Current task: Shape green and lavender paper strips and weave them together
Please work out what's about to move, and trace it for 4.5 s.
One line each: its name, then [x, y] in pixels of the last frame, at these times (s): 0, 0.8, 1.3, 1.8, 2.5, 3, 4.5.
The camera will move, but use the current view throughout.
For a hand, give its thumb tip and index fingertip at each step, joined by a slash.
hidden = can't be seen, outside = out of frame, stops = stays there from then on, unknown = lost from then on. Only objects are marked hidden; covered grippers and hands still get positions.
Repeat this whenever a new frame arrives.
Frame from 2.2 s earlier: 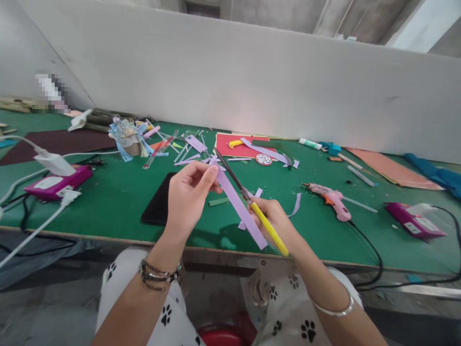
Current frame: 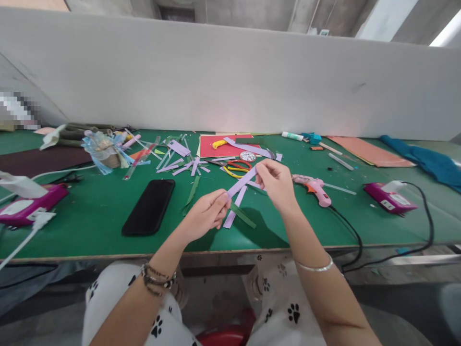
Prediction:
lavender paper strip: [241, 184] [235, 192] [223, 179] [193, 181] stops
lavender paper strip: [243, 182] [240, 188] [257, 186] [262, 172] [227, 191] [238, 208] [232, 212]
left hand: [230, 194]/[226, 210] [236, 199]/[234, 219] [212, 193]/[214, 207] [240, 229]/[242, 205] [234, 208]/[233, 181] [246, 200]/[244, 208] [231, 192]/[246, 210]
right hand: [256, 166]/[258, 179] [243, 176]/[245, 192] [263, 176]/[262, 176] [264, 173]/[264, 182] [226, 201]/[223, 208] [236, 173]/[236, 183] [235, 181]/[239, 166]

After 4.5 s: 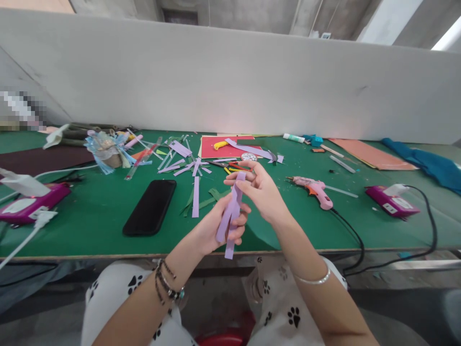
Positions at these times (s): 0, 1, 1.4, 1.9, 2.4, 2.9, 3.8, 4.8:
lavender paper strip: [233, 213] [232, 201] [237, 206] [229, 199] [227, 199] [240, 203] [240, 209] [239, 208]
left hand: [232, 193]/[247, 211] [228, 203]/[226, 206] [231, 211]/[223, 224] [221, 201]/[217, 207] [227, 203]/[225, 206] [227, 198]/[224, 197] [226, 189]/[221, 192] [222, 191]/[221, 190]
right hand: [236, 183]/[241, 167] [245, 198]/[252, 199] [227, 217]/[229, 217] [243, 199]/[251, 210] [233, 203]/[244, 216] [231, 204]/[248, 213] [226, 203]/[232, 219] [224, 200]/[221, 211]

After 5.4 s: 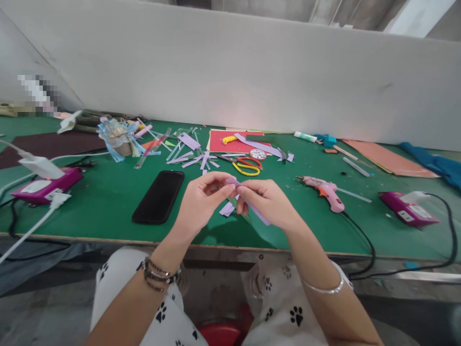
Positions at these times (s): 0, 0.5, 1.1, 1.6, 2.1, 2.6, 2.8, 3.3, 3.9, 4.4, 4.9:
lavender paper strip: [250, 203] [251, 203] [249, 201] [246, 197] [245, 196] [245, 196] [244, 195] [238, 191] [230, 180] [227, 168] [229, 163]
left hand: [237, 187]/[233, 184] [237, 187]/[233, 183] [232, 182]/[233, 191] [230, 179]/[230, 186] [228, 177]/[230, 184] [228, 176]/[228, 185] [228, 176]/[228, 186] [221, 172]/[222, 181] [210, 166]/[211, 171] [199, 158]/[199, 168] [199, 156]/[199, 170]
right hand: [236, 190]/[233, 202] [235, 190]/[234, 200] [235, 189]/[230, 199] [234, 190]/[230, 201] [234, 189]/[229, 203] [235, 187]/[233, 205] [234, 187]/[233, 206] [232, 196]/[232, 210] [239, 192]/[237, 202] [254, 176]/[255, 181] [266, 165]/[265, 170]

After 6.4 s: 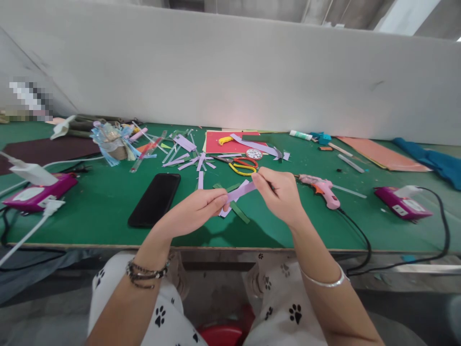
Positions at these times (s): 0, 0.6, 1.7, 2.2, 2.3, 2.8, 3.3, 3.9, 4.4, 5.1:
lavender paper strip: [241, 191] [241, 190] [207, 186] stops
folded lavender paper strip: [229, 207] [229, 207] [229, 207] [229, 207] [227, 201] [232, 202] [244, 200] [247, 187] [241, 182] [252, 174]
folded green paper strip: [237, 210] [237, 210] [242, 191] [212, 179] [204, 175] [211, 183] [215, 181] [217, 184] [215, 188] [218, 184]
left hand: [230, 196]/[221, 216] [224, 198]/[217, 216] [239, 199]/[241, 180] [212, 176]/[215, 185] [201, 170]/[210, 179] [214, 180]/[209, 189] [224, 185]/[211, 185] [217, 175]/[226, 181] stops
right hand: [253, 175]/[269, 193] [259, 170]/[272, 189] [242, 186]/[240, 185] [241, 187]/[235, 186] [235, 197]/[227, 195] [235, 200]/[229, 203] [244, 198]/[242, 202] [248, 184]/[250, 186] [241, 178]/[245, 182] [249, 177]/[255, 185]

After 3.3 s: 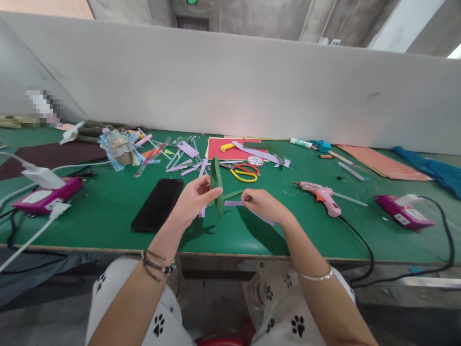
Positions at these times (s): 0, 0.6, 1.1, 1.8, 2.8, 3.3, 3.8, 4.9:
folded lavender paper strip: [246, 206] [249, 193] [243, 188] [254, 181] [262, 198] [269, 202] [272, 211] [250, 210]
folded green paper strip: [218, 187] [219, 190] [217, 194] [221, 190] [233, 185] [239, 199] [243, 214] [255, 224]
left hand: [226, 191]/[213, 191] [220, 181]/[228, 187] [221, 184]/[225, 187] [222, 184]/[226, 190] [222, 190]/[229, 192] [229, 196]/[232, 190] [223, 210]/[226, 211] [224, 204]/[230, 205]
right hand: [245, 204]/[243, 208] [249, 190]/[251, 192] [243, 184]/[247, 188] [250, 183]/[257, 191] [254, 188]/[254, 198] [259, 194]/[259, 203] [264, 201]/[262, 210] [246, 209]/[246, 210]

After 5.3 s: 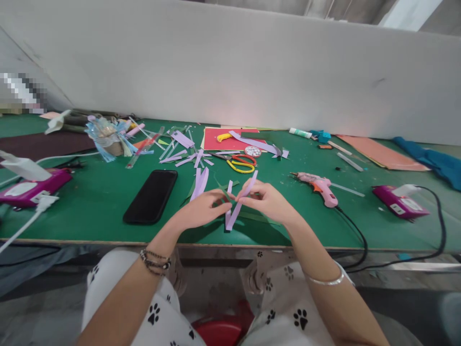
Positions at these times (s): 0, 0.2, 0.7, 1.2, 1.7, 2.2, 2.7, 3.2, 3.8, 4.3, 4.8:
folded lavender paper strip: [239, 203] [236, 206] [237, 205] [233, 206] [234, 204] [227, 206] [224, 209] [228, 204] [227, 202] stops
folded green paper strip: [251, 214] [251, 214] [251, 214] [251, 214] [251, 214] [240, 213] [237, 211] [236, 203] [231, 207] [230, 208] [231, 213]
left hand: [232, 205]/[235, 206] [231, 229]/[233, 220] [248, 226]/[237, 217] [240, 234]/[234, 210] [240, 229]/[232, 209] [232, 227]/[228, 204] [229, 230]/[230, 205] [227, 224]/[232, 218] [223, 216]/[231, 217] [222, 211]/[226, 200] [220, 215]/[224, 193]
right hand: [236, 200]/[235, 202] [236, 203]/[232, 207] [234, 202]/[235, 205] [241, 204]/[239, 196] [243, 214]/[243, 207] [241, 215]/[242, 219] [244, 212]/[249, 220] [240, 206]/[242, 213] [236, 205]/[241, 215] [238, 207]/[242, 216] [236, 214]/[241, 222]

